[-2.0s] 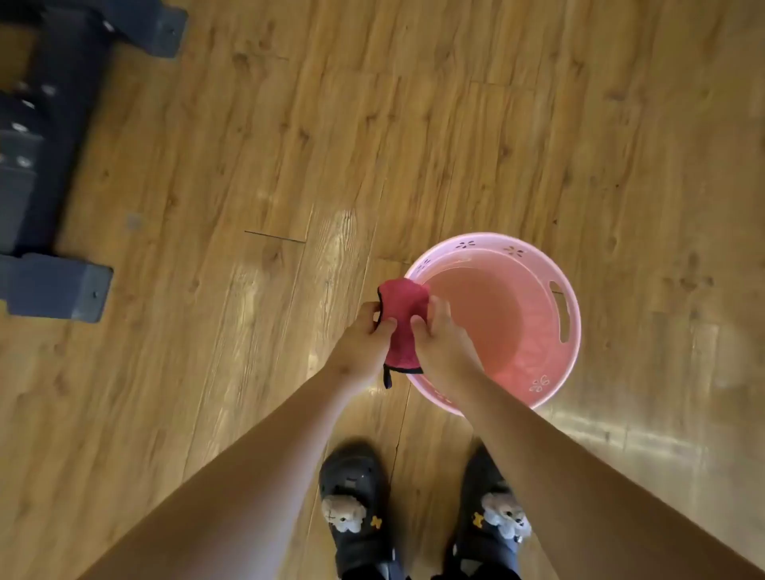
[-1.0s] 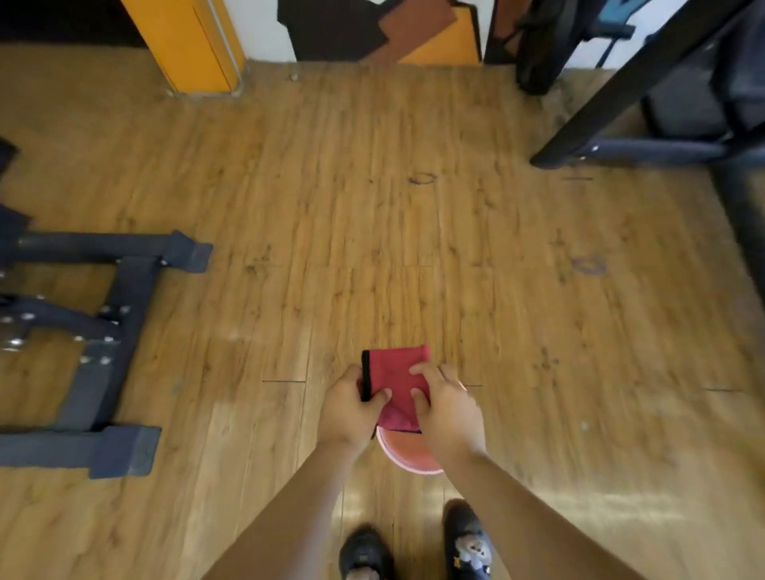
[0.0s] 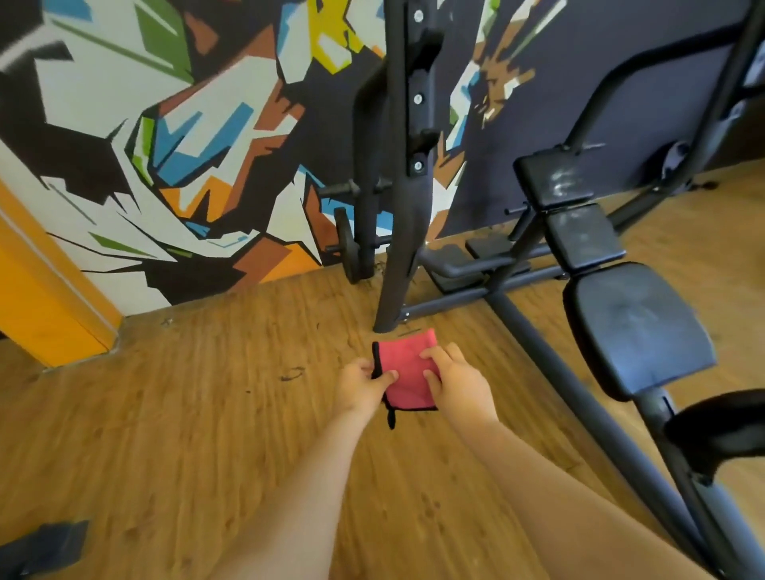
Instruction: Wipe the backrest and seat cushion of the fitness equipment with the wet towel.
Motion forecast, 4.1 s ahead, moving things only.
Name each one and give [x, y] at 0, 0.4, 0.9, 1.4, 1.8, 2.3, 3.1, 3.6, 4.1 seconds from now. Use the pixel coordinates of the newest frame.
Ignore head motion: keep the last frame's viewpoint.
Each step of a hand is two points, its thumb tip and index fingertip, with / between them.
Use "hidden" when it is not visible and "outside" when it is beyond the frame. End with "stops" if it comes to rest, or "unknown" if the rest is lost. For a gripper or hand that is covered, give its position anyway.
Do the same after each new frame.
red towel with black trim: [406, 372] [493, 278] [508, 196] [533, 166] [545, 152] [538, 150] [533, 152] [526, 153] [544, 156]
left hand: [396, 374]/[383, 371] [483, 276]/[465, 276] [500, 195]/[484, 202] [527, 165]/[517, 165] [538, 153]/[530, 153] [530, 152]/[523, 152] [525, 157]/[521, 154] [519, 154]/[518, 152] [513, 156]/[516, 154]
right hand: [428, 366]/[422, 352] [511, 275]/[506, 264] [526, 193]/[523, 187] [549, 163]/[545, 161] [560, 148]/[555, 146] [553, 146]/[547, 145] [546, 150]/[541, 148] [526, 149]/[523, 155] [520, 155]/[520, 162]

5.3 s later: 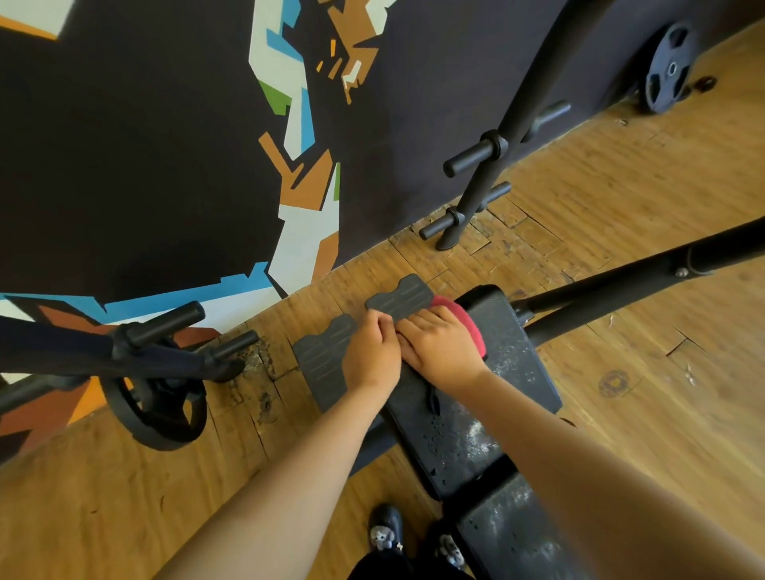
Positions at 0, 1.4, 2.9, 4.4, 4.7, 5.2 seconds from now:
red towel with black trim: [464, 323] [502, 306] [469, 301] [485, 280] [513, 328] [516, 323]
left hand: [385, 315]/[392, 321] [392, 324]/[393, 335] stops
right hand: [399, 329]/[406, 336] [450, 288]/[451, 305] [462, 287]/[463, 284] [486, 264]/[486, 272] [524, 302]/[522, 304] [521, 294]/[520, 293]

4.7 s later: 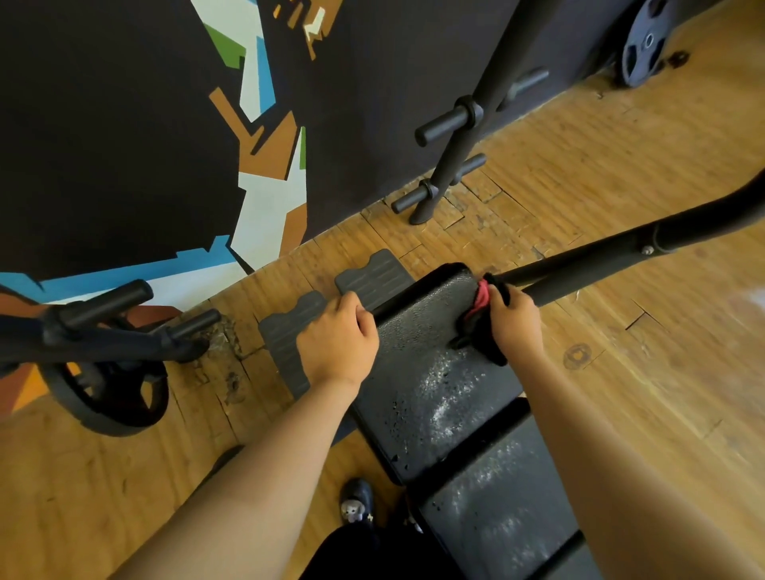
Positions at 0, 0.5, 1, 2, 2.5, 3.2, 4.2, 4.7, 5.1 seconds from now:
red towel with black trim: [480, 309] [483, 303] [484, 309] [485, 314] [490, 318] [511, 363] [475, 308] [454, 302] [448, 302]
right hand: [493, 281]/[490, 283] [490, 273]/[489, 271] [491, 278]/[486, 279] [491, 281]/[485, 278] [495, 291]/[488, 292] [518, 339]/[514, 338] [427, 307]/[421, 282] [426, 301]/[420, 278] [432, 295]/[460, 260]

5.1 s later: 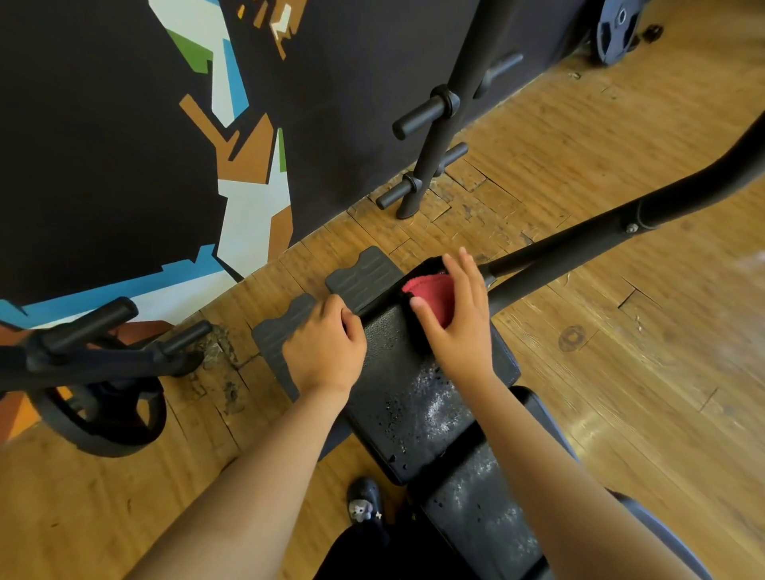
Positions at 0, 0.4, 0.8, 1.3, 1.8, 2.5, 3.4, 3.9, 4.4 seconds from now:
red towel with black trim: [434, 298] [438, 301] [437, 316] [443, 343] [426, 321] [424, 311] [425, 311] [423, 315] [412, 314]
left hand: [339, 313]/[343, 325] [340, 312]/[343, 323] [439, 317]/[417, 254] [440, 313]/[439, 315] [393, 304]/[386, 300] [381, 291]/[369, 307] stops
right hand: [416, 291]/[443, 254] [442, 290]/[458, 278] [436, 308]/[442, 282] [445, 327]/[450, 326] [445, 296]/[449, 278] [429, 297]/[431, 264] [430, 296]/[434, 265] [426, 304]/[436, 271] [414, 309]/[422, 275]

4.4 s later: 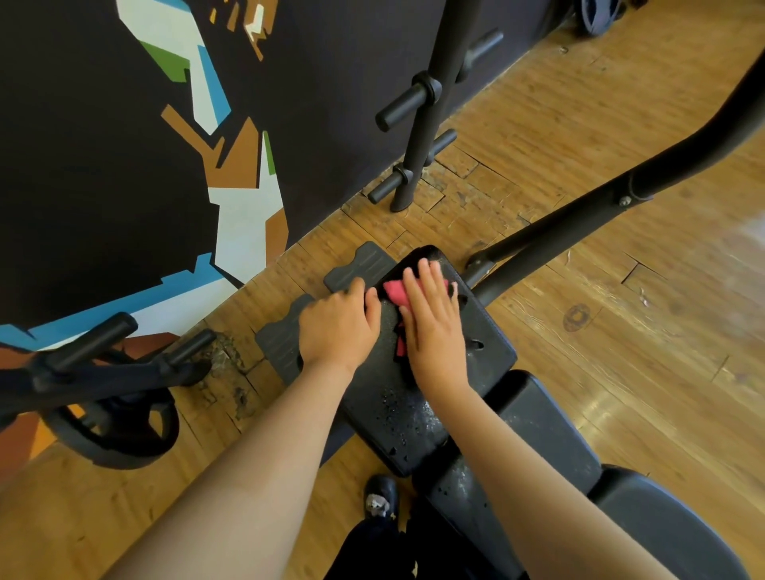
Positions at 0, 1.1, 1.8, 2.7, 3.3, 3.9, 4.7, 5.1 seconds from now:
red towel with black trim: [402, 306] [419, 279] [447, 297] [470, 319] [468, 346] [469, 364] [474, 372] [479, 373]
right hand: [403, 301]/[409, 267] [423, 280]/[425, 250] [456, 287]/[458, 256] [478, 309]/[486, 283] [479, 348]/[489, 313] [484, 361]/[500, 329] [488, 380]/[508, 348] [491, 377]/[514, 348]

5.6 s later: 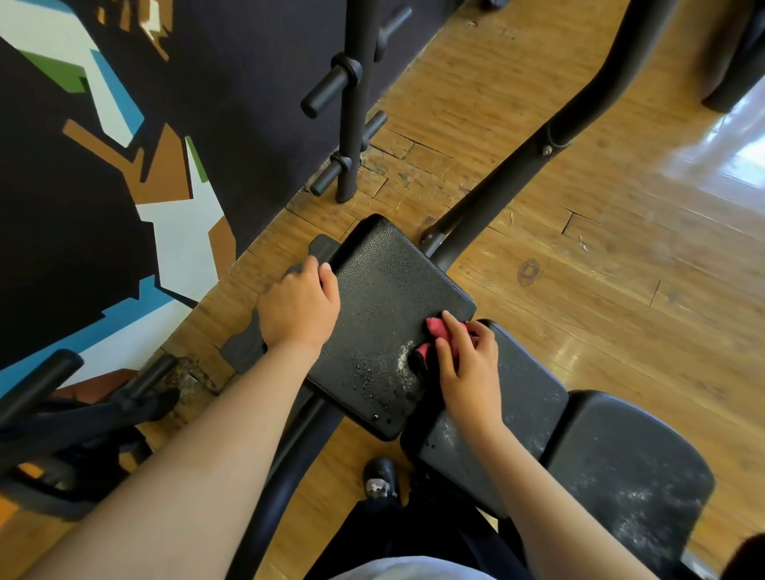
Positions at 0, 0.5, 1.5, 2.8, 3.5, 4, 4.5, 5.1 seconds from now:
red towel with black trim: [436, 338] [445, 315] [433, 325] [391, 363] [419, 348] [432, 358] [441, 346] [383, 384]
right hand: [441, 337]/[446, 310] [444, 306]/[460, 300] [427, 329]/[445, 324] [391, 367]/[398, 357] [416, 355]/[425, 344] [429, 364]/[434, 355] [441, 350]/[445, 341] [379, 388]/[389, 382]

